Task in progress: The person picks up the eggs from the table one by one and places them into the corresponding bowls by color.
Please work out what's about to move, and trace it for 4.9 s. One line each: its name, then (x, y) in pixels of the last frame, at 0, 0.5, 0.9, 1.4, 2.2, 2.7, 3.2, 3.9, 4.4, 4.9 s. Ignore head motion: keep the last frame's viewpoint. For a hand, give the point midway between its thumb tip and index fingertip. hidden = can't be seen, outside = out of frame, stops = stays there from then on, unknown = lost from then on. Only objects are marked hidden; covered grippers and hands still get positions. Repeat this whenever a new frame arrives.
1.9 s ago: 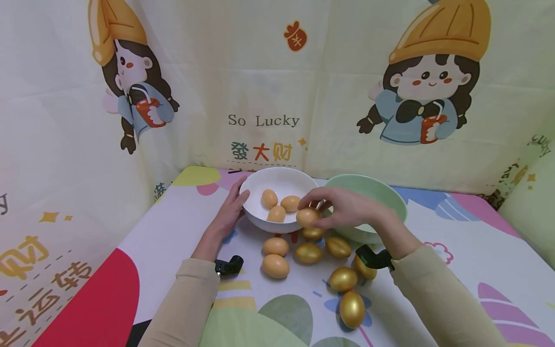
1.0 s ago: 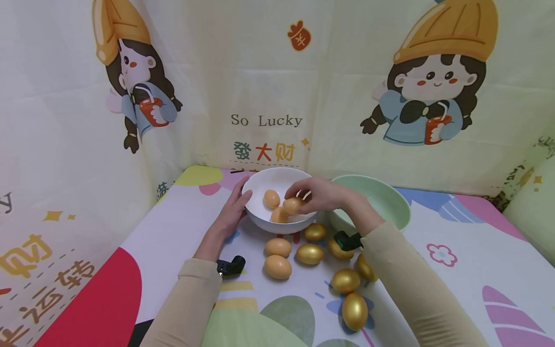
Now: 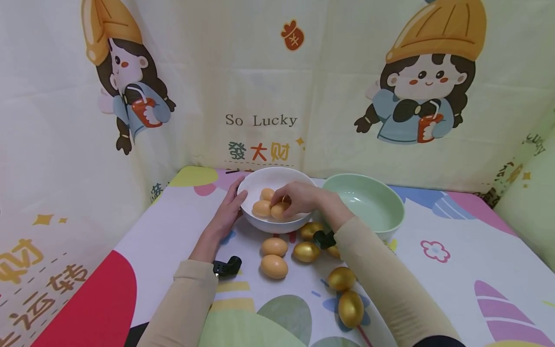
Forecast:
right hand: (276, 214) (275, 216) (274, 216) (275, 211) (283, 205) (284, 209) (281, 218) (274, 244) (271, 258) (270, 270)

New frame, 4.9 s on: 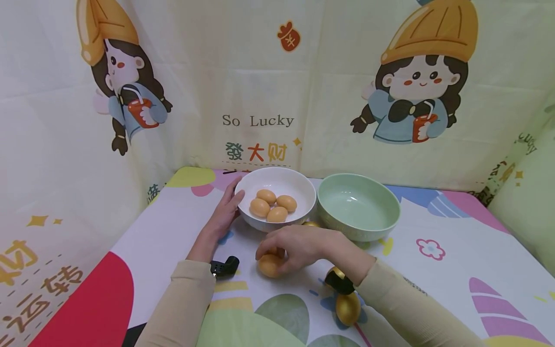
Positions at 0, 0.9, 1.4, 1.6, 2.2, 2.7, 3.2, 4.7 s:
brown egg: (271, 265) (272, 263) (270, 255) (271, 247) (274, 223) (280, 205) (284, 201) (278, 204)
right hand: (267, 270) (264, 272) (267, 261) (266, 254) (270, 229) (275, 210) (280, 205) (274, 208)

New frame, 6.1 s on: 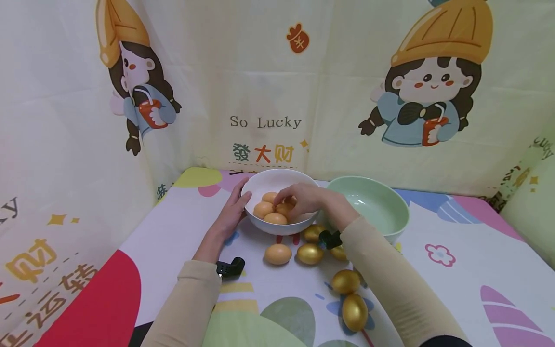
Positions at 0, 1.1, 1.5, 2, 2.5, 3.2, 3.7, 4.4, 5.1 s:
right hand: (281, 212) (281, 208) (276, 217) (272, 231) (270, 237) (272, 254) (272, 258) (274, 262) (274, 265)

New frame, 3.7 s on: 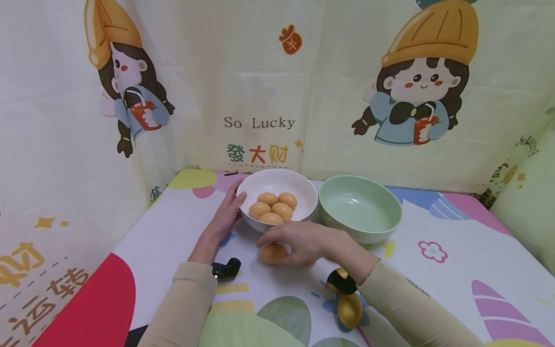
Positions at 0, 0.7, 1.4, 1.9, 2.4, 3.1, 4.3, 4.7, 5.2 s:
brown egg: (273, 254) (273, 256) (273, 256) (273, 255) (278, 235) (284, 205) (280, 207) (278, 209) (278, 212)
right hand: (267, 257) (269, 261) (269, 264) (269, 262) (274, 241) (280, 209) (275, 209) (273, 211) (274, 215)

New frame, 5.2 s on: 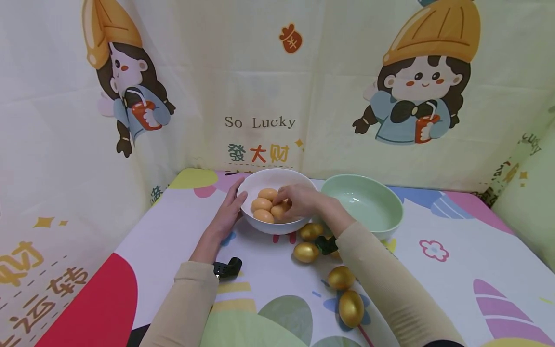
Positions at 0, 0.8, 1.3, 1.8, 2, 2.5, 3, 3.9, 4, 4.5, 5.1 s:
left hand: (243, 185) (243, 185) (243, 185) (244, 185) (243, 185) (243, 185) (239, 182) (240, 176) (241, 177) (251, 186) (282, 213)
right hand: (275, 215) (277, 218) (281, 211) (282, 205) (287, 201) (317, 197) (352, 186) (409, 184) (409, 186) (402, 193) (402, 193)

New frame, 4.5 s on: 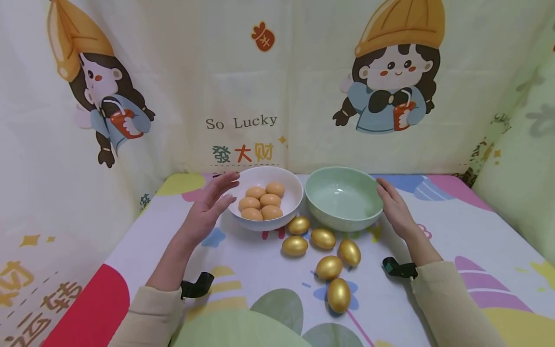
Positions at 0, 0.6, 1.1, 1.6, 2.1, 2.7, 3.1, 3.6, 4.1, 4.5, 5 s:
golden egg: (294, 246) (294, 246) (294, 246) (294, 246) (295, 246) (297, 251) (298, 252) (300, 244) (314, 216) (324, 201) (338, 198)
left hand: (232, 185) (263, 209) (287, 233) (296, 241) (302, 247) (302, 255) (305, 256) (305, 250) (319, 221) (330, 204) (343, 200)

